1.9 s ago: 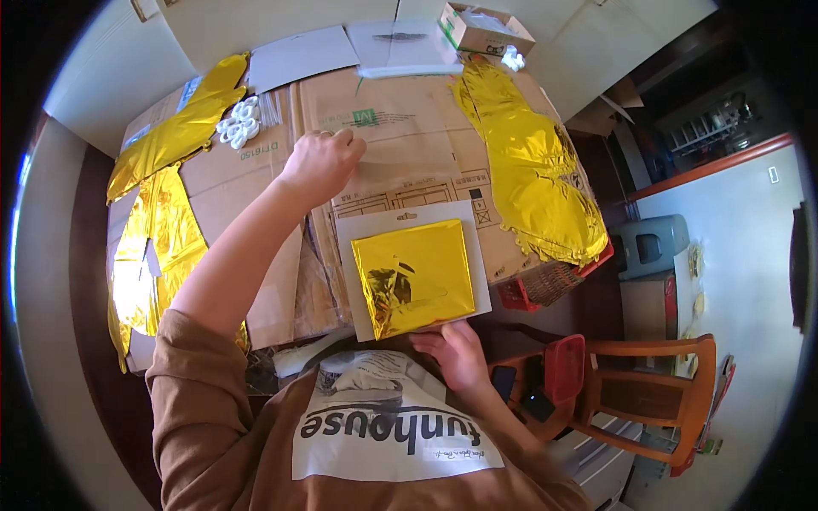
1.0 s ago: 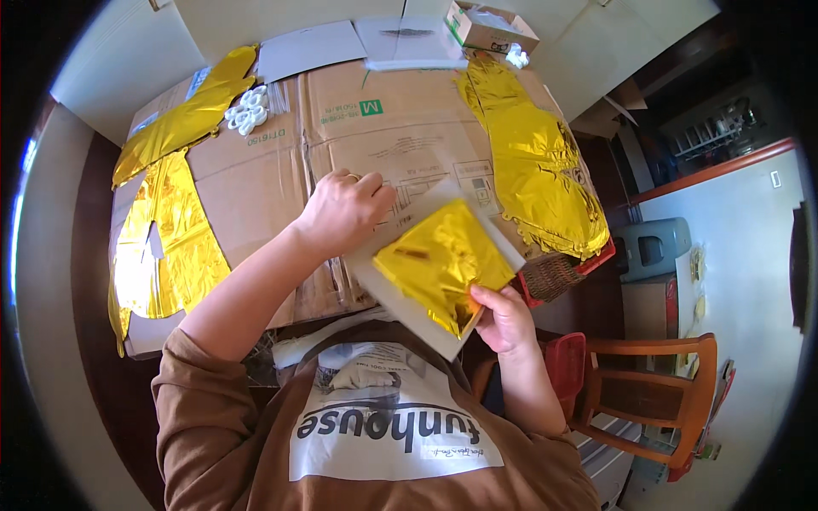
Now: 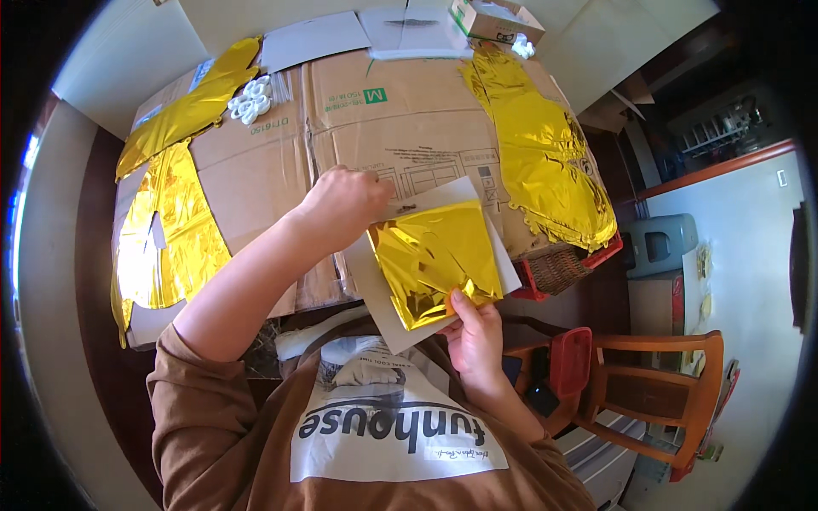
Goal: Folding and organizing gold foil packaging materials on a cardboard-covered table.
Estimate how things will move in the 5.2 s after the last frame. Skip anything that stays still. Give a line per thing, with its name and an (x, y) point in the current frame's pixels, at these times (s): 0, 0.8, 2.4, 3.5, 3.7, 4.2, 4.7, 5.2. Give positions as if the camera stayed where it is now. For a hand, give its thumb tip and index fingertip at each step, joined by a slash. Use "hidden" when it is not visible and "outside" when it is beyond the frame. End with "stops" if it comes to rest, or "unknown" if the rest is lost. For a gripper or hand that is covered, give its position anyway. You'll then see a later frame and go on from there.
folded gold foil on white backing card: (435, 261) (450, 264) (391, 324) (392, 235) (394, 234) (396, 245) (392, 257) (390, 262)
clear plastic bag with warning text: (428, 179) (435, 202) (388, 307) (392, 237) (393, 237) (395, 248) (392, 257) (390, 262)
left hand: (364, 205)/(371, 195) (379, 238)/(380, 230) (326, 379)/(342, 362) (353, 311)/(328, 249) (351, 314)/(323, 254) (359, 324)/(349, 265) (321, 236)/(319, 227) (373, 204)/(367, 203)
right hand: (458, 291)/(457, 278) (464, 300)/(462, 290) (464, 328)/(447, 328) (454, 293)/(449, 280) (454, 291)/(450, 280) (456, 303)/(449, 295) (450, 299)/(445, 286) (448, 309)/(441, 299)

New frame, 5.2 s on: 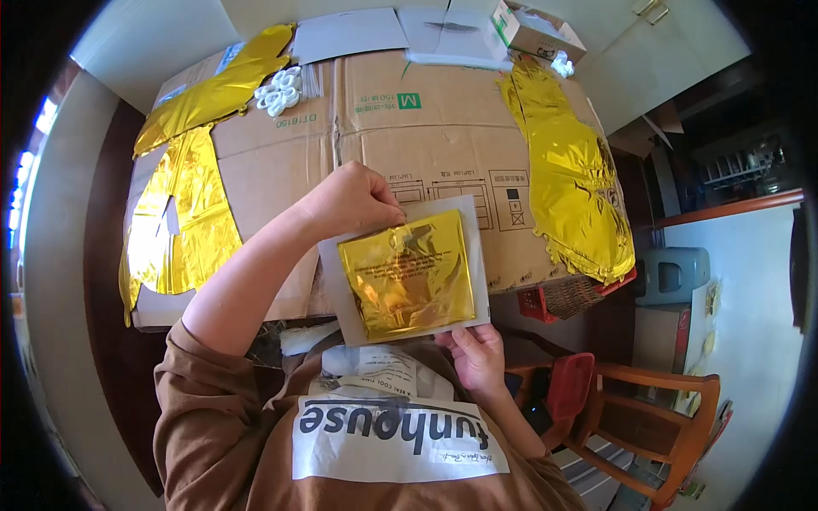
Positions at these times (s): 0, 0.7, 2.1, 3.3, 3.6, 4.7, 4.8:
folded gold foil on white backing card: (408, 275) (404, 278) (404, 253) (407, 242) (406, 241) (406, 211) (406, 212)
clear plastic bag with warning text: (408, 275) (404, 278) (404, 255) (407, 242) (406, 241) (409, 211) (408, 212)
left hand: (396, 214)/(390, 212) (398, 217)/(387, 219) (370, 321)/(372, 270) (366, 306)/(364, 273) (373, 308)/(370, 275) (441, 280)/(463, 265) (440, 279)/(463, 264)
right hand: (459, 328)/(454, 317) (461, 325)/(456, 316) (459, 301)/(462, 301) (467, 294)/(476, 268) (466, 293)/(479, 268) (491, 282)/(500, 275) (493, 278)/(501, 270)

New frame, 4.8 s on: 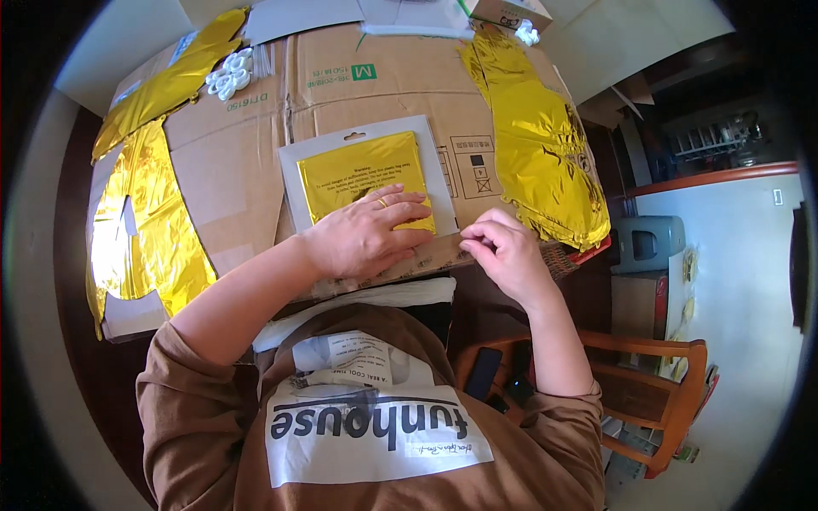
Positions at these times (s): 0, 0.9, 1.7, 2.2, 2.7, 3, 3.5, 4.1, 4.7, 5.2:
clear plastic bag with warning text: (367, 187) (352, 187) (363, 185) (362, 182) (358, 183) (361, 182) (366, 187) (365, 188) (367, 201) (367, 205)
clear plastic straw: hidden hidden (478, 193) (459, 226) (431, 185) (438, 196) stops
thin adhesive backing strip: hidden hidden hidden hidden hidden hidden (455, 248) (434, 284) (424, 267) hidden
left hand: (405, 255)/(428, 237) (414, 256)/(432, 233) (398, 254)/(407, 237) (398, 239)/(404, 230) (397, 247)/(400, 238) (398, 256)/(408, 241) (411, 257)/(443, 244) (414, 257)/(444, 243) (408, 302)/(414, 293) (184, 370)/(185, 366)
right hand: (461, 250)/(470, 241) (286, 60)/(297, 55) (476, 218)/(480, 215) (462, 244)/(466, 236) (443, 223)/(440, 205) (458, 244)/(459, 225) (461, 265)/(469, 248) (445, 309)/(455, 305) (450, 290)/(460, 281) (453, 296)/(462, 274)

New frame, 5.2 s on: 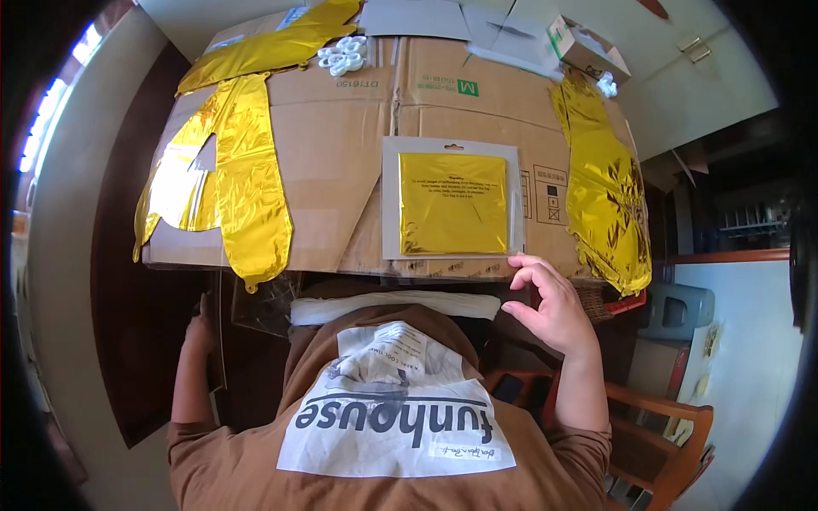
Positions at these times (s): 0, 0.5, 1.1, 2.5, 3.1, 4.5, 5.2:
folded gold foil on white backing card: (452, 204) (452, 204) (452, 204) (452, 213) (448, 228) hidden hidden
clear plastic bag with warning text: (452, 207) (452, 207) (452, 207) (453, 213) (448, 228) hidden hidden
left hand: (210, 320)/(211, 315) (220, 278)/(212, 276) (234, 287)/(224, 277) (375, 260)/(375, 223) (409, 276)/(434, 242) (261, 372)/(262, 374) (280, 360)/(283, 365)
right hand: (509, 306)/(522, 287) (513, 297)/(523, 266) (501, 287)/(504, 252) (510, 261)/(533, 246) (481, 267)/(515, 226) (512, 334)/(514, 328) (476, 373)/(475, 376)

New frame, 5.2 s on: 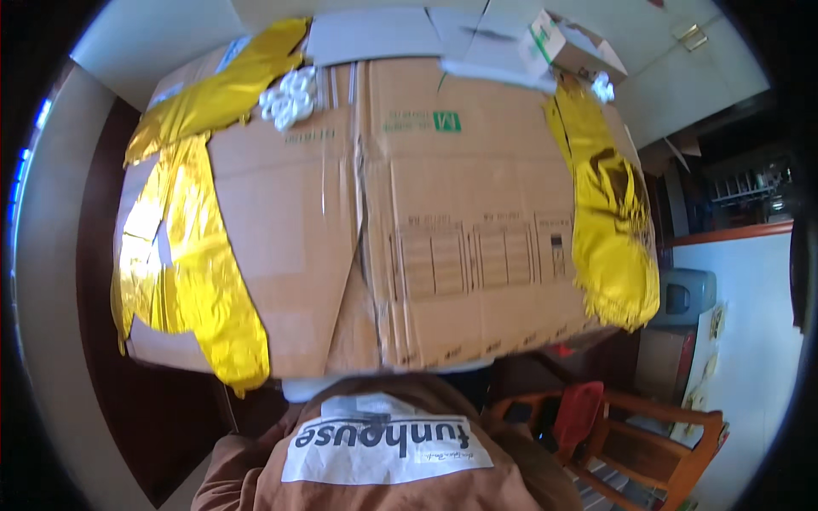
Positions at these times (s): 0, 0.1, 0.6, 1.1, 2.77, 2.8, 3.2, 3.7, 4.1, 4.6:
gold foil letter A balloon: (183, 249) (183, 249) (183, 249) (183, 249) (176, 246) (170, 241) (172, 230) (58, 301) hidden (328, 289)
left hand: (284, 413)/(288, 416) (283, 401)/(287, 405) (282, 371)/(286, 378) (293, 403)/(292, 403) (101, 274)/(110, 269) (88, 273)/(96, 266) (150, 265)/(153, 236) unknown
right hand: (482, 402)/(482, 404) (481, 401)/(479, 404) (482, 398)/(480, 401) (497, 383)/(496, 385) (273, 332)/(247, 291) (272, 331)/(247, 290) (215, 266)/(205, 222) (208, 279)/(194, 231) (192, 235)/(203, 181) (448, 289)/(435, 235)

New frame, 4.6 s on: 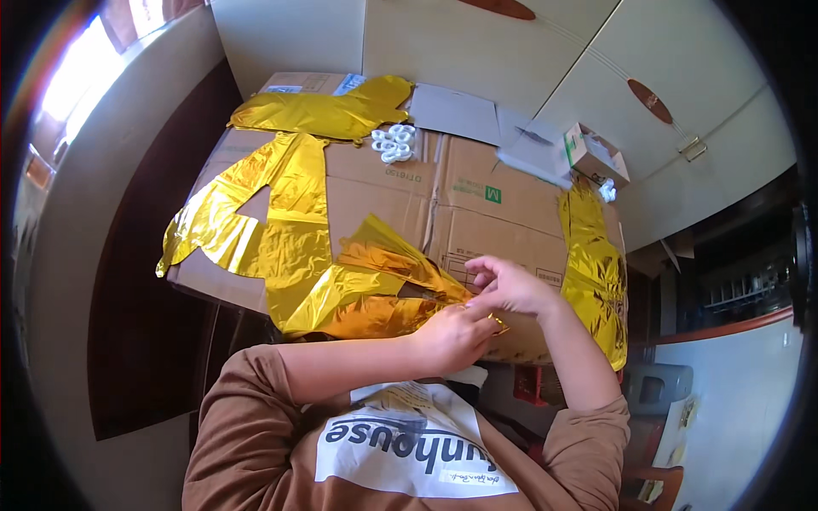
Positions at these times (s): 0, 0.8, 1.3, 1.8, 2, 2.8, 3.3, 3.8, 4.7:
gold foil letter A balloon: (383, 281) (474, 240) (463, 247) (477, 255) stops
long gold foil balloon with orange valve: (594, 268) (594, 268) (594, 268) (581, 271) (569, 265) (581, 236) (658, 335) (634, 251) (476, 240)
left hand: (486, 343)/(497, 329) (417, 193)/(420, 189) (393, 271)/(411, 230) (425, 260)/(427, 234) (486, 226)/(479, 213) (572, 203)/(572, 186) (578, 248)/(582, 226) (577, 194)/(568, 180) (392, 124)/(393, 120)
right hand: (470, 302)/(467, 266) (550, 284)/(556, 255) (501, 273)/(513, 239) (579, 205)/(586, 212) (571, 205)/(581, 215) (610, 216)/(605, 212) (694, 290)/(691, 281) (653, 187)/(644, 184) (466, 167)/(477, 167)

